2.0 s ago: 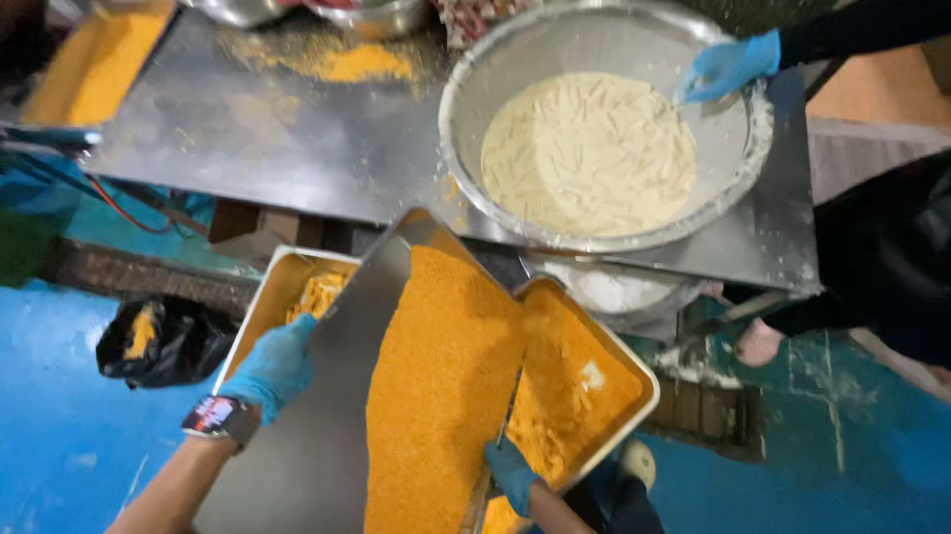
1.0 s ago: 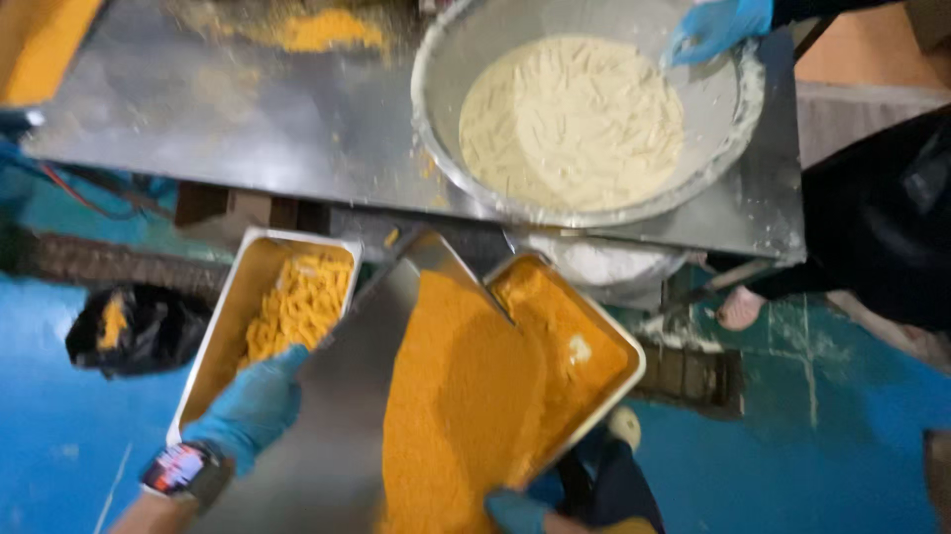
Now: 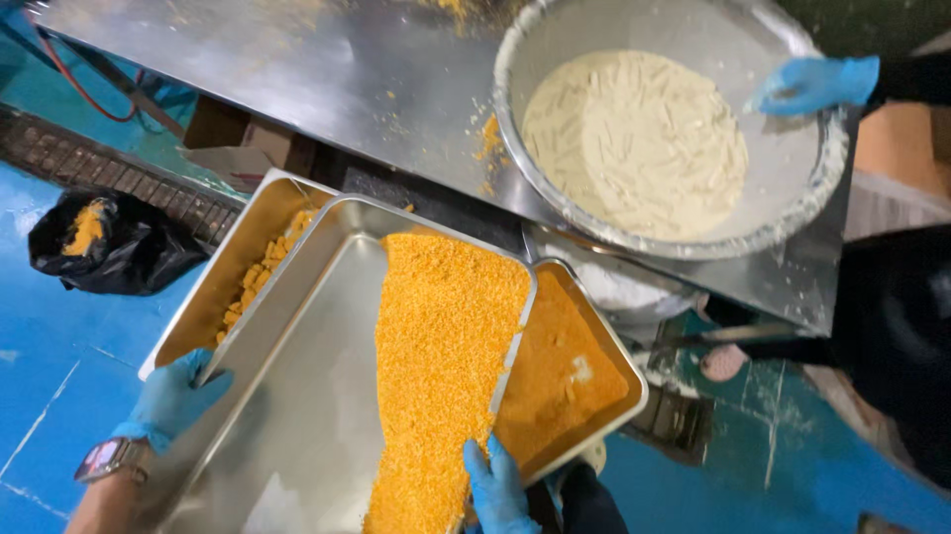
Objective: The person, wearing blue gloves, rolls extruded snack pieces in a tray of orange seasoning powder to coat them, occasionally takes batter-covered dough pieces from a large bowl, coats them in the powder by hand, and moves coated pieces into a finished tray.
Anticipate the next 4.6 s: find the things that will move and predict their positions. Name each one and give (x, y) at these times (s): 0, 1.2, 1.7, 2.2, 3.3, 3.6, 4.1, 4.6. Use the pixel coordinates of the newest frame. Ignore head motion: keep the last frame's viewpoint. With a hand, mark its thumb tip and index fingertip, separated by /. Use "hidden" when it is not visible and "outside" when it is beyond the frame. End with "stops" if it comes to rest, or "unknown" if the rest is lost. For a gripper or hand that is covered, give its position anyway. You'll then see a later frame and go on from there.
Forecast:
steel tray partly filled with orange crumbs: (349, 393) (363, 190) (453, 228) stops
left hand: (231, 373)/(208, 374) (273, 169)/(258, 169) (355, 163)/(331, 132) (394, 254)/(376, 219) (520, 505)/(523, 509) (496, 462)/(501, 462) (509, 521)/(516, 504) (400, 361)/(365, 359)
right hand: (468, 442)/(470, 424) (518, 340)/(516, 355) (537, 440)/(552, 425) (534, 471)/(538, 454) (514, 377)/(514, 371) (522, 341)/(521, 337) (535, 316)/(553, 297) (533, 306)/(524, 303)

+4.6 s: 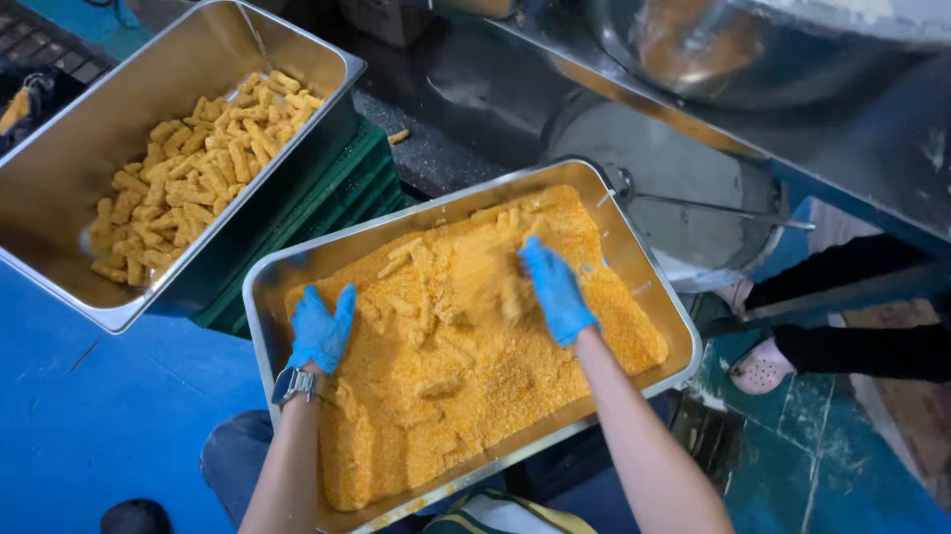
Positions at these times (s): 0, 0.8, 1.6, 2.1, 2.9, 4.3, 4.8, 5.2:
left hand: (357, 287)/(312, 281) (425, 267)/(418, 274) (436, 288)/(413, 274) (455, 259)/(436, 253) (433, 280)/(419, 270) (360, 285)/(339, 284) (461, 319)/(451, 308) (407, 338)/(402, 344)
right hand: (544, 231)/(532, 237) (547, 235)/(540, 231) (541, 214)/(540, 220) (494, 255)/(486, 244) (524, 263)/(507, 264) (504, 227)/(515, 235) (514, 286)/(506, 278) (552, 303)/(531, 306)

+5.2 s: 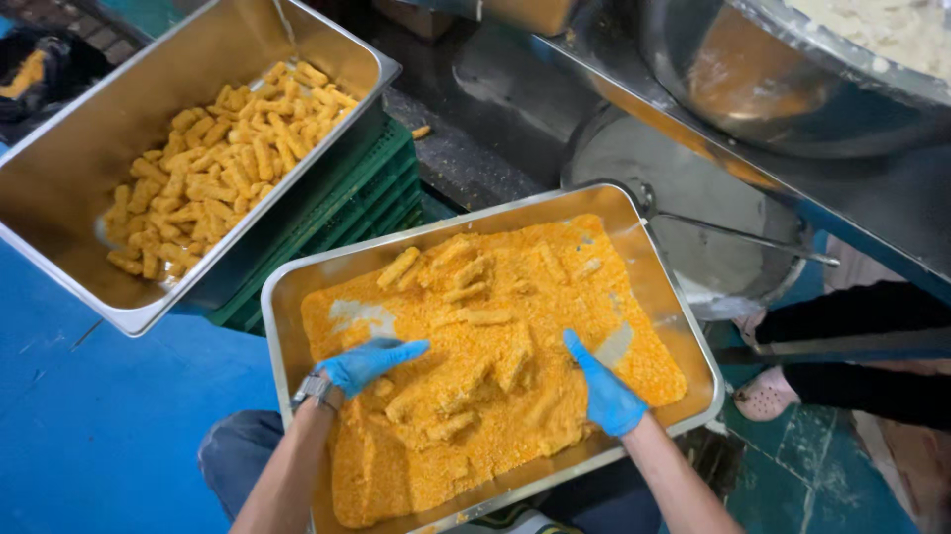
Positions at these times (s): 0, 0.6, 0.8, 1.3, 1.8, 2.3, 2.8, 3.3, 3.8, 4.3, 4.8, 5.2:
small clump of breaded sticks: hidden hidden hidden hidden hidden hidden hidden hidden hidden (504, 309) (502, 286) (495, 292)
left hand: (421, 349)/(413, 351) (452, 322)/(443, 310) (405, 355)/(382, 343) (456, 345)/(452, 335) (407, 337)/(375, 302) (436, 276)/(428, 278) (446, 324)/(435, 296) (437, 280)/(422, 278) (480, 342)/(466, 289) (506, 316)/(503, 296) (507, 305)/(506, 294) (504, 310)/(489, 288)
right hand: (571, 325)/(547, 324) (500, 351)/(493, 333) (539, 343)/(549, 336) (514, 326)/(494, 326) (565, 293)/(568, 284) (518, 273)/(498, 274) (522, 254)/(522, 254) (492, 254)/(482, 252) (492, 297)/(504, 267) (504, 326)/(503, 310) (507, 264)/(506, 279) (505, 276)/(500, 261)

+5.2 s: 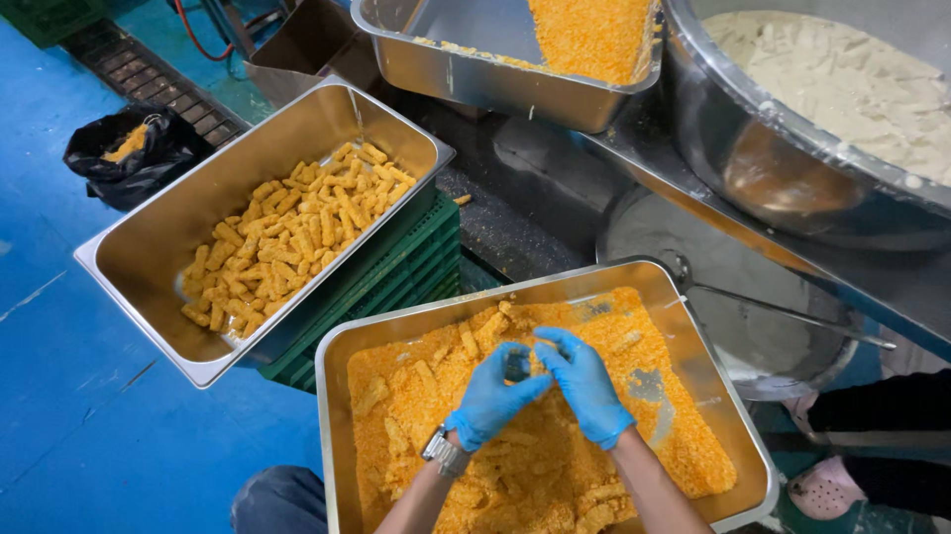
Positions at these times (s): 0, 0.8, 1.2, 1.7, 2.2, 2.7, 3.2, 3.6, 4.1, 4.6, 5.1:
left hand: (541, 380)/(527, 356) (495, 356)/(482, 335) (478, 365)/(470, 353) (444, 319)/(455, 336) (498, 338)/(496, 324) (443, 341)/(440, 352) (525, 358)/(503, 348) (430, 365)/(407, 353) (492, 367)/(477, 356) (480, 359)/(473, 320) (395, 441)/(399, 441)
right hand: (544, 345)/(538, 329) (505, 339)/(505, 319) (523, 355)/(516, 339) (527, 319)/(526, 323) (537, 356)/(521, 338) (613, 372)/(598, 378) (566, 365)/(571, 356) (597, 359)/(612, 357) (560, 353)/(536, 362) (584, 383)/(587, 351) (575, 451)/(540, 425)

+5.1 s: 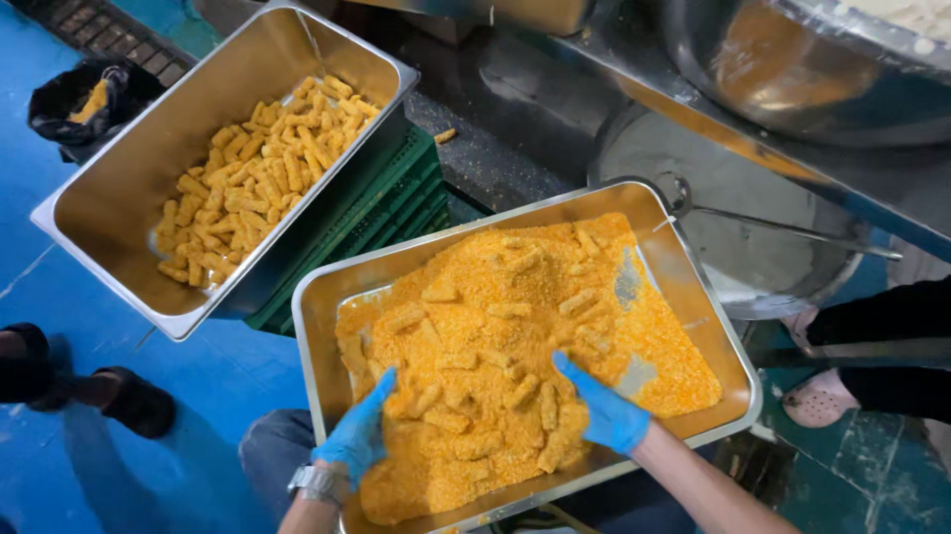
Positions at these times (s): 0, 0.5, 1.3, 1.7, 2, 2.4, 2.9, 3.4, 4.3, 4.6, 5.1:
handful of orange breaded sticks: hidden hidden hidden hidden hidden hidden (537, 326) (495, 305) (486, 359) (490, 346) (285, 170)
left hand: (390, 381)/(397, 381) (447, 333)/(459, 323) (452, 428)/(423, 414) (472, 387)/(475, 363) (444, 429)/(416, 405) (456, 419)/(460, 414) (449, 357)/(427, 320) (453, 365)/(442, 341) (469, 325)/(473, 301) (490, 353)/(472, 321) (418, 318)/(396, 295)
right hand: (563, 379)/(531, 357) (510, 328)/(494, 312) (550, 397)/(535, 410) (509, 389)/(497, 373) (544, 425)/(556, 380) (506, 390)/(481, 400) (523, 353)/(530, 327) (490, 324)/(511, 285) (539, 314)/(493, 317) (507, 297)/(480, 296) (417, 239)/(436, 233)

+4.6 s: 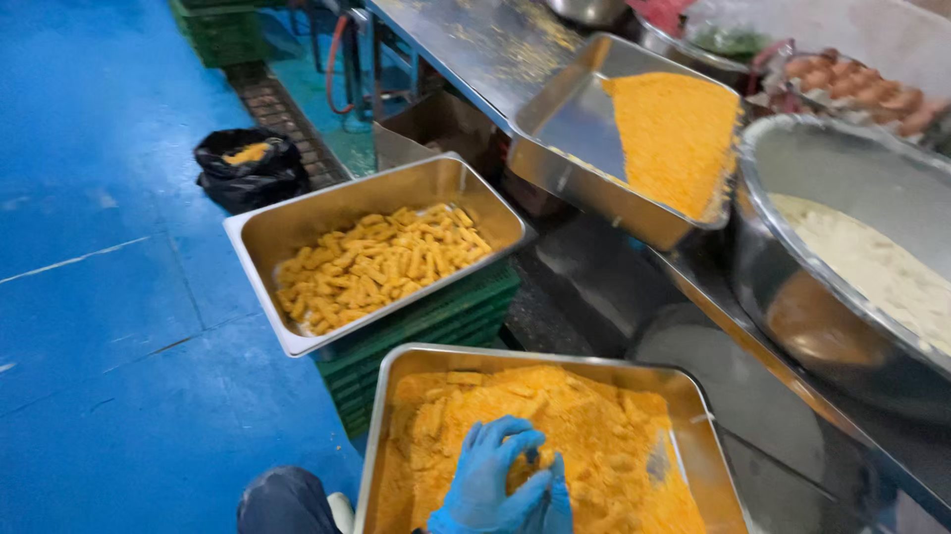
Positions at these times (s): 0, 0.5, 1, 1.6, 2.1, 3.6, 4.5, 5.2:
handful of orange breaded sticks: (529, 472) (414, 261) hidden hidden hidden hidden hidden hidden
handful of orange breaded sticks: hidden hidden (588, 482) outside (543, 507) hidden hidden hidden
orange breaded stick: hidden hidden hidden hidden hidden hidden (487, 422) (527, 410)
left hand: (534, 476)/(528, 439) (458, 422)/(444, 394) (470, 407)/(458, 397) (508, 503)/(510, 468) outside (472, 416)/(469, 386) (497, 401)/(499, 406) (531, 424)/(527, 404)
right hand: (542, 435)/(518, 424) (494, 352)/(504, 353) (562, 490)/(574, 472) outside/(564, 524) (539, 502)/(543, 491) (597, 401)/(610, 401) (603, 458)/(607, 440) (639, 478)/(619, 450)

